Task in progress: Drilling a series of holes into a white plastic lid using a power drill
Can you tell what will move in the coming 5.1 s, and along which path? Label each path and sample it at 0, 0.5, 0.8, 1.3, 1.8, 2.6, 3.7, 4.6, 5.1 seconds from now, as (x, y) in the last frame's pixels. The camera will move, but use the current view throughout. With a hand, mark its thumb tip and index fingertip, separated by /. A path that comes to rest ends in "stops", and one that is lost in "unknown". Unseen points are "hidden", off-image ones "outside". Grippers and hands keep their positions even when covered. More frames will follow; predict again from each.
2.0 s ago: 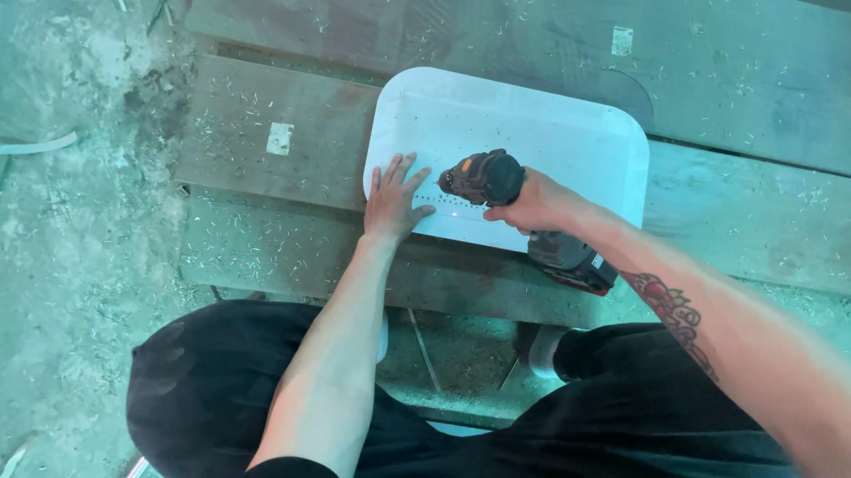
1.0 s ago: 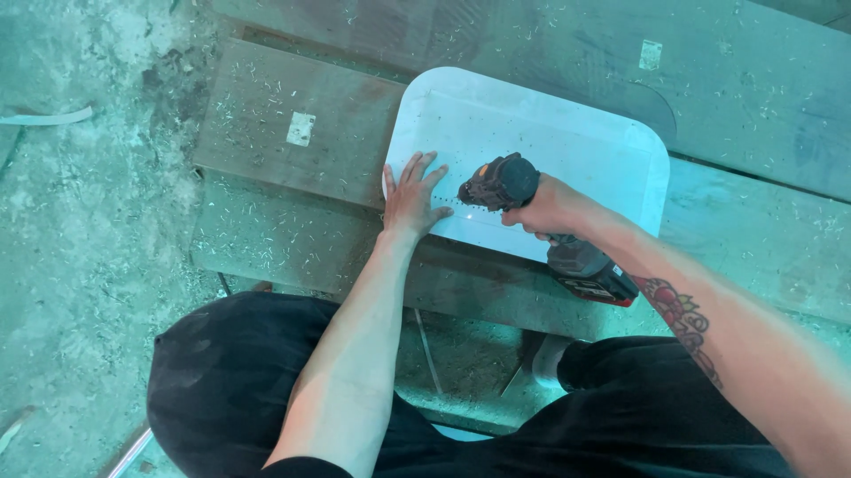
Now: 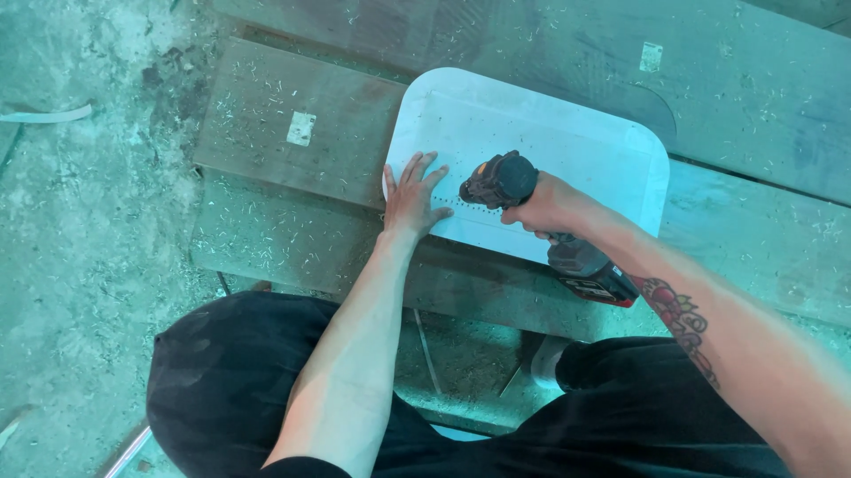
dark gray cordless power drill: (543, 220) (541, 221) (540, 221) (531, 211) (519, 211) (527, 203) (524, 209) (528, 208) (527, 216)
right hand: (506, 212)/(511, 212) (503, 214)/(511, 218) (506, 214)/(513, 217) (495, 206)/(505, 207) (485, 206)/(498, 208) (484, 200)/(496, 200) (466, 210)/(494, 206) (487, 208)/(506, 211) (485, 211)/(499, 220)

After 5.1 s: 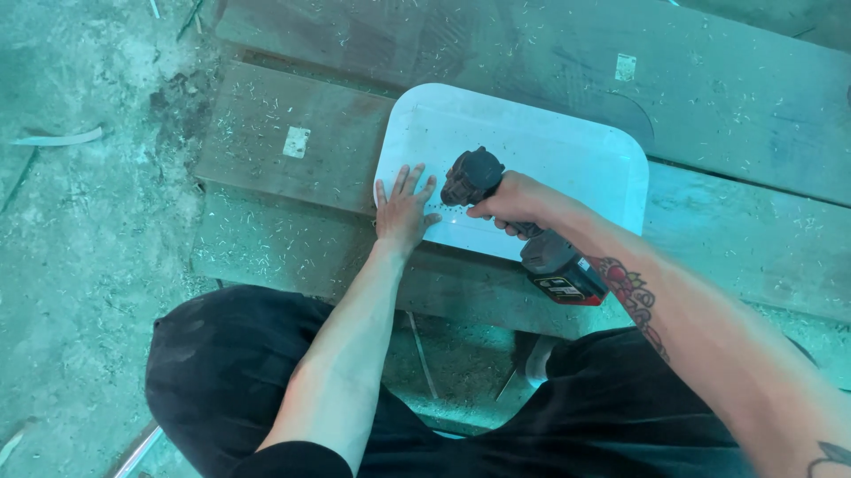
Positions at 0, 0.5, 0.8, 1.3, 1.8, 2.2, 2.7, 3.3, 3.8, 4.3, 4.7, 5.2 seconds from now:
dark gray cordless power drill: (515, 216) (603, 149) (548, 192) (517, 210) (515, 211) (514, 211) (507, 200) stops
left hand: (436, 218)/(435, 181) (526, 327)/(533, 303) (422, 198)/(403, 171) (426, 211)/(414, 182) stops
right hand: (474, 213)/(488, 221) (557, 122)/(564, 127) (503, 181)/(511, 179) (480, 207)/(488, 206) (481, 207)/(486, 205) (478, 208)/(484, 206) (468, 201)/(477, 198) (468, 198)/(484, 194) (468, 197)/(485, 193) (471, 197)/(487, 179) (473, 195)/(489, 175) (473, 196)/(488, 172)

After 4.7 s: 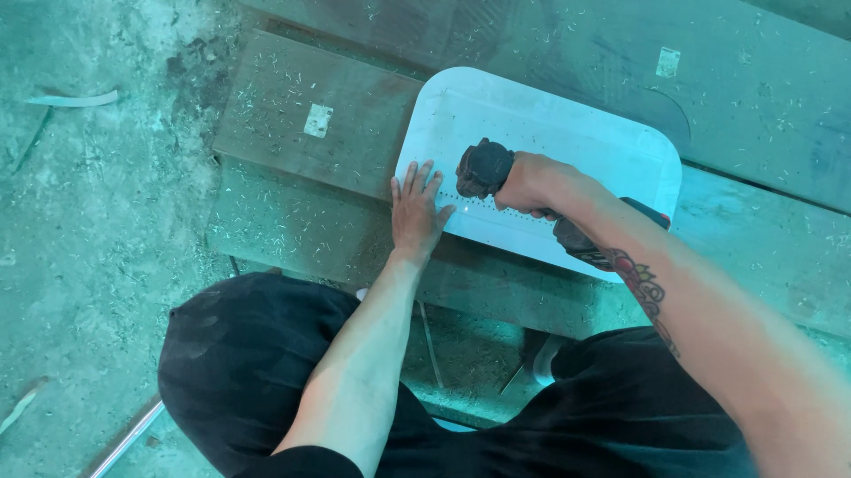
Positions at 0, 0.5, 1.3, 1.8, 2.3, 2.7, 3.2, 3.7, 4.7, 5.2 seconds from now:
dark gray cordless power drill: (539, 199) (538, 198) (537, 199) (536, 202) (625, 167) (616, 197) (534, 201) stops
left hand: (449, 208)/(441, 176) (450, 208)/(442, 174) (449, 209)/(442, 176) (450, 209)/(442, 176) (512, 289)/(519, 258) (460, 216)/(453, 184) (438, 204)/(424, 180) stops
right hand: (501, 194)/(519, 172) (501, 194)/(518, 169) (487, 194)/(506, 196) (493, 197)/(508, 202) (573, 145)/(587, 148) (565, 182)/(576, 181) (493, 196)/(505, 196) (499, 199)/(505, 191) stops

